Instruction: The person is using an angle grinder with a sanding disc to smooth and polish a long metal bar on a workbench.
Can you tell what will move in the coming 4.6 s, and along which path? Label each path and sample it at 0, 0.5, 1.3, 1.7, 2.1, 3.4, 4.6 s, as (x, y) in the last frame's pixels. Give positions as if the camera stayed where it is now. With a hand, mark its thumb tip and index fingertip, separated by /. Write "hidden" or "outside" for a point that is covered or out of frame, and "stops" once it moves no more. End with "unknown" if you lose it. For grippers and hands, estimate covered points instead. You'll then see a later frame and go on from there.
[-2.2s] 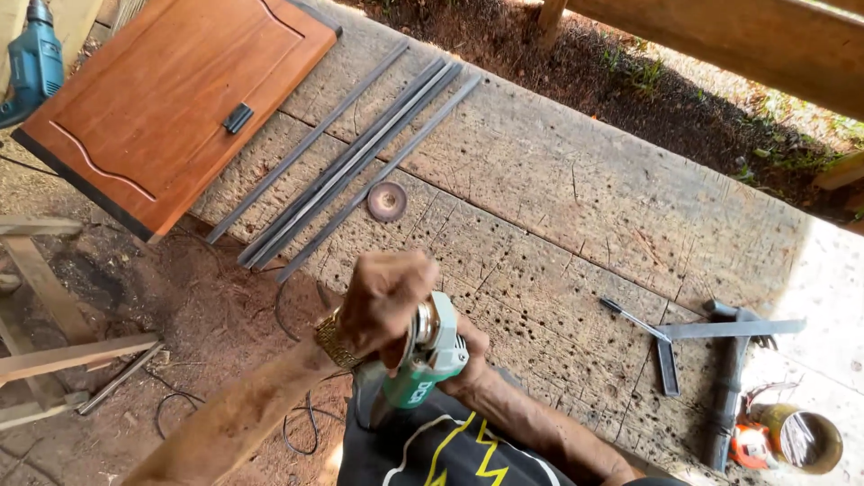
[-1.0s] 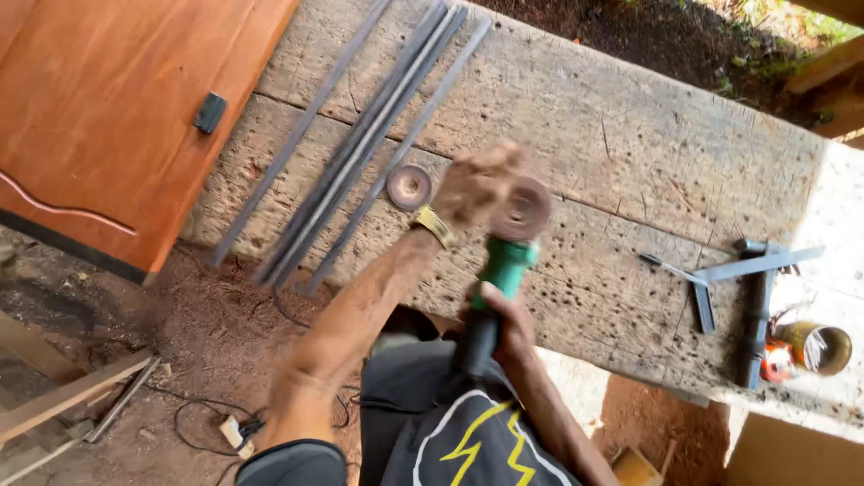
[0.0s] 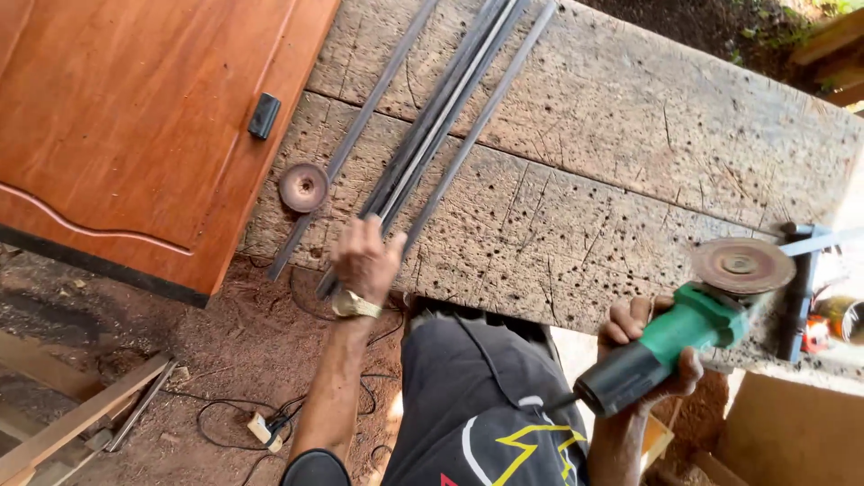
green angle grinder: (682, 331) (653, 368) (720, 276) (706, 261) (707, 258) (591, 306) (591, 287)
long dark grey bar: (478, 131) (505, 165) (547, 229) (547, 229) (547, 229) (558, 221) (548, 235)
left hand: (396, 232)/(366, 216) (450, 302)/(440, 289) (721, 342)/(695, 306) (698, 345)/(675, 314) (698, 349)/(673, 308) (507, 340)/(501, 342) (503, 350)/(499, 367)
right hand: (691, 358)/(660, 320) (678, 372)/(648, 340) (720, 258)/(694, 258) (708, 253)/(678, 248) (723, 252)/(688, 245) (605, 332)/(593, 292) (606, 310)/(600, 277)

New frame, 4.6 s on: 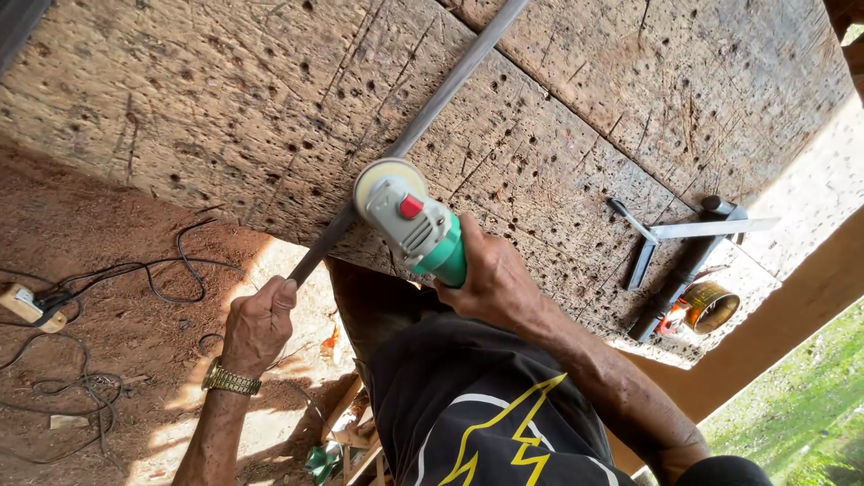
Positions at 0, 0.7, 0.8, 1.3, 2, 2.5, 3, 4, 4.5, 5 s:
green angle grinder: (429, 243) (496, 162) (457, 222) (415, 260) (602, 80) (417, 274) (427, 251) (626, 77) (357, 307) (437, 223)
long dark grey bar: (412, 138) (408, 143) (424, 126) (418, 148) (411, 155) (410, 143) (413, 145) (410, 139) (394, 132) (410, 125)
left hand: (290, 284)/(287, 300) (289, 282)/(289, 314) (286, 285)/(287, 314) (281, 300)/(281, 312) (271, 300)/(268, 322) (275, 292)/(271, 311) (273, 295)/(274, 311) (265, 283)/(265, 313) (274, 286)/(275, 322) (274, 289)/(267, 322)
right hand: (436, 282)/(447, 233) (480, 218)/(506, 148) (458, 261)/(473, 198) (437, 302)/(441, 252) (568, 138)/(601, 76) (442, 314)/(451, 256) (439, 288)/(448, 245) (581, 131)/(624, 64) (398, 344)/(398, 290) (447, 270)/(457, 222)

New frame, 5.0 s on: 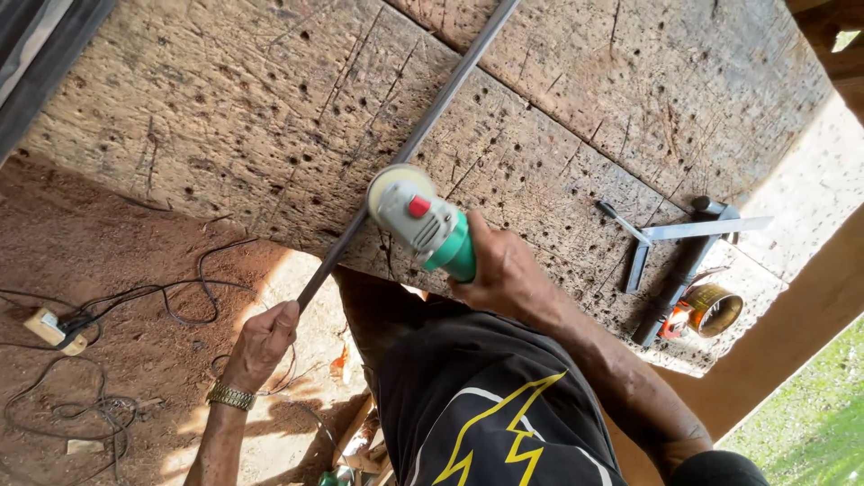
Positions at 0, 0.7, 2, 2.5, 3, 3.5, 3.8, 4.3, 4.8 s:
green angle grinder: (437, 235) (613, 45) (629, 278) (609, 259) (505, 250) (403, 298) (411, 277) (480, 192) (545, 120)
long dark grey bar: (409, 149) (405, 153) (419, 107) (366, 149) (402, 135) (411, 166) (408, 168) (392, 193) (382, 207)
left hand: (292, 307)/(287, 339) (288, 303)/(281, 321) (412, 96)/(408, 94) (310, 197)/(323, 202) (293, 263)/(267, 279) (315, 318)/(303, 330) (313, 323)/(297, 338) (304, 330)/(291, 338) (296, 333)/(281, 343)
right hand: (449, 278)/(455, 233) (572, 112)/(604, 52) (592, 305)/(629, 257) (573, 292)/(607, 241) (494, 293)/(509, 234) (427, 332)/(431, 285) (430, 315)/(440, 271) (482, 241)/(495, 188) (531, 168)/(556, 102)

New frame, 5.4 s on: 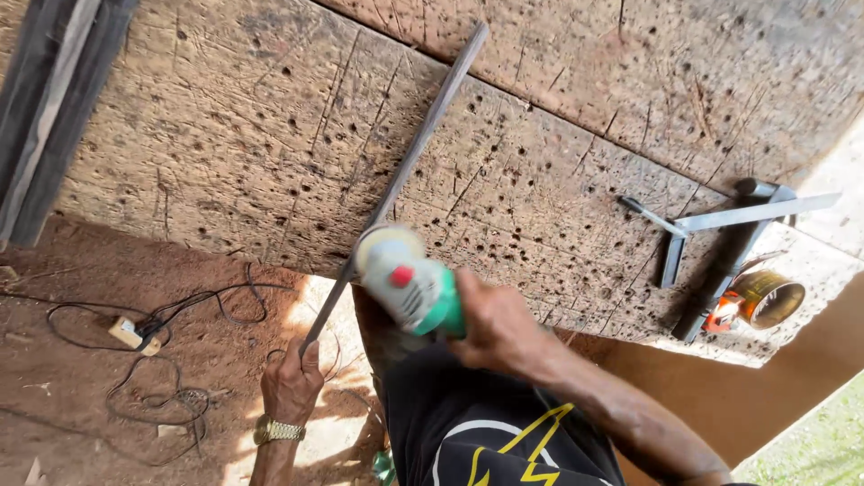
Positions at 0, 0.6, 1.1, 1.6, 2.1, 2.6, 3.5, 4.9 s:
green angle grinder: (424, 297) (470, 208) (543, 127) (399, 295) (455, 216) (560, 112) (458, 226) (458, 227)
long dark grey bar: (393, 193) (393, 204) (388, 210) (392, 195) (388, 213) (392, 201) (390, 212) (391, 216)
right hand: (455, 337)/(460, 282) (482, 251)/(490, 200) (525, 178)/(552, 99) (439, 336)/(443, 287) (479, 263)/(484, 218) (538, 172)/(566, 108) (472, 273)/(482, 229) (479, 271)/(485, 225)

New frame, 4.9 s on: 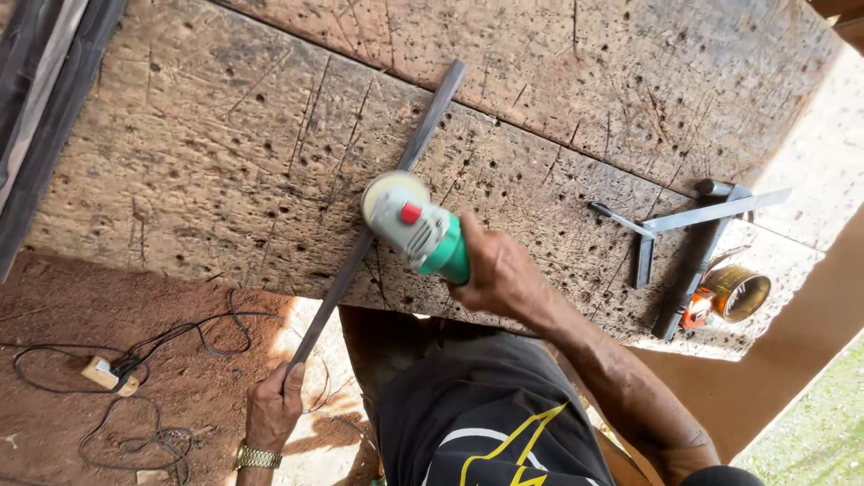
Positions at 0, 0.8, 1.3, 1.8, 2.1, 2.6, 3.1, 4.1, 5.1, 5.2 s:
green angle grinder: (429, 239) (490, 180) (388, 301) (503, 153) (483, 173) (407, 266) (477, 163) (483, 166) (368, 335) (379, 322)
long dark grey bar: (369, 232) (379, 217) (383, 210) (374, 216) (371, 215) (374, 201) (368, 217) (373, 208) stops
right hand: (453, 280)/(455, 234) (479, 228)/(497, 160) (423, 337)/(422, 292) (495, 200)/(512, 130) (486, 223)/(497, 161) (440, 305)/(443, 260) (479, 219)/(493, 155) (485, 216)/(491, 158) (408, 377)/(404, 324) (416, 362)/(412, 313)

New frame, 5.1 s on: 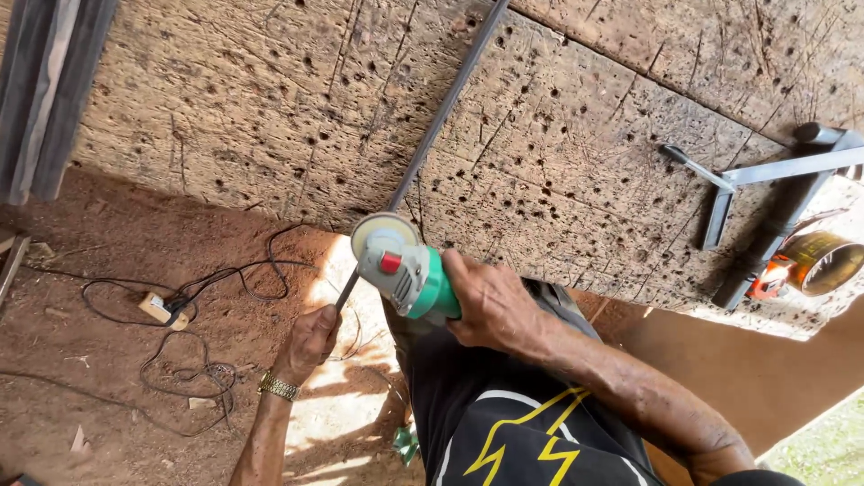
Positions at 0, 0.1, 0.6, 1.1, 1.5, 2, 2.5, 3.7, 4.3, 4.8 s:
green angle grinder: (413, 278) (426, 266) (518, 141) (634, 107) (508, 297) (490, 312) (426, 329) (465, 232) (538, 101) (574, 177)
long dark grey bar: (420, 154) (421, 155) (417, 163) (422, 164) (422, 190) (412, 181) (414, 181) (448, 137) (436, 133) (430, 157)
left hand: (330, 311)/(331, 340) (330, 313)/(330, 340) (327, 312)/(326, 339) (346, 297)/(348, 326) (383, 311)/(393, 282) (362, 320)/(352, 297) (352, 311)/(340, 309) (366, 321)/(358, 327) (353, 321)/(344, 327) (341, 327)/(333, 320)
right hand: (451, 325)/(452, 270) (460, 311)/(461, 259) (528, 192)/(537, 129) (589, 163)/(634, 85) (507, 338)/(519, 281) (498, 353)/(503, 301) (444, 364)/(451, 326) (476, 280)/(485, 227) (527, 164)/(554, 89) (549, 227)/(564, 163)

